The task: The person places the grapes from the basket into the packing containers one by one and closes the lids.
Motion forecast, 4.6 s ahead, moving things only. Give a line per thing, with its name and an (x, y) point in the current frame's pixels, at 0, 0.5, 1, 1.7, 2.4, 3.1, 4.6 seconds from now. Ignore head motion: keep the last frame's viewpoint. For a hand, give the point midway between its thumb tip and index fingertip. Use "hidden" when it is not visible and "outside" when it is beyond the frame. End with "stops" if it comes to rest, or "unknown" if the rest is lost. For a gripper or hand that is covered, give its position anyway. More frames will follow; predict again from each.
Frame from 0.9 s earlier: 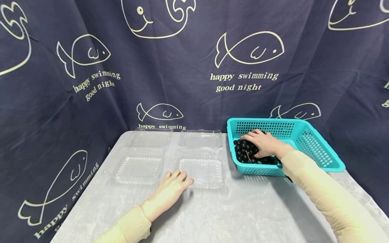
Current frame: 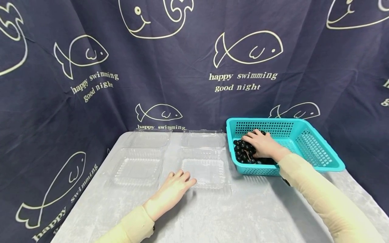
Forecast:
bunch of black grapes: (250, 149) (251, 149) (250, 146) (249, 142) (250, 138) (247, 136) (243, 122)
right hand: (251, 149) (252, 148) (255, 146) (255, 142) (258, 137) (256, 135) (255, 118)

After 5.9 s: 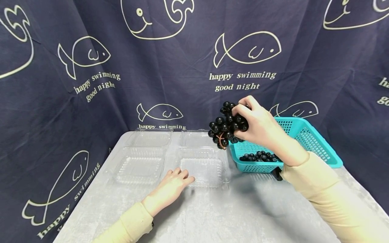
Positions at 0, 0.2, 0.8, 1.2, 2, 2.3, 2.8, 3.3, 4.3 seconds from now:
bunch of black grapes: (228, 126) (225, 127) (213, 132) (209, 139) (205, 145) (203, 143) (201, 142) (194, 144) (197, 154)
right hand: (240, 123) (237, 124) (226, 128) (220, 136) (215, 142) (214, 140) (210, 139) (203, 142) (206, 150)

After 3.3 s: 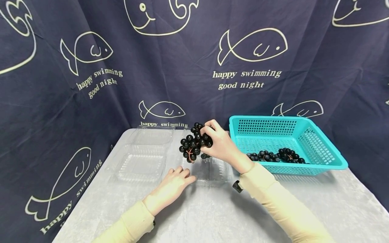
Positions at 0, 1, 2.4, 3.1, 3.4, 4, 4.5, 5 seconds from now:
bunch of black grapes: (196, 143) (200, 152) (201, 161) (202, 163) stops
right hand: (206, 140) (208, 149) (197, 159) (195, 164) (195, 166) (195, 170) (198, 168) (206, 164)

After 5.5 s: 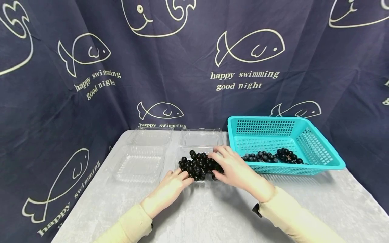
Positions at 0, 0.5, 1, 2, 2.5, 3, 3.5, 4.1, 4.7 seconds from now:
right hand: (215, 164) (227, 164) (234, 172) (237, 181) (236, 178) (232, 177) stops

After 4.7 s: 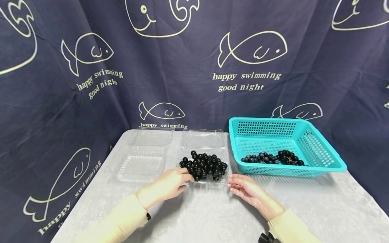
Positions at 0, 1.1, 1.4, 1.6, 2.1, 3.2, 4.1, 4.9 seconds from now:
left hand: (194, 185) (191, 160) (189, 150) (188, 144) (190, 132) (187, 124) (186, 128) (186, 132)

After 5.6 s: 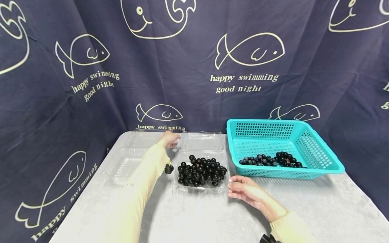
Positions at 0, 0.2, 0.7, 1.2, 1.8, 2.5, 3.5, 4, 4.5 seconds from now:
clear plastic clamshell container: (202, 162) (202, 162) (202, 162) (202, 161) (202, 160) (202, 158) (202, 155) stops
left hand: (180, 136) (181, 137) (183, 142) (180, 142) (182, 142) (182, 138) (183, 130) (181, 127) (180, 124)

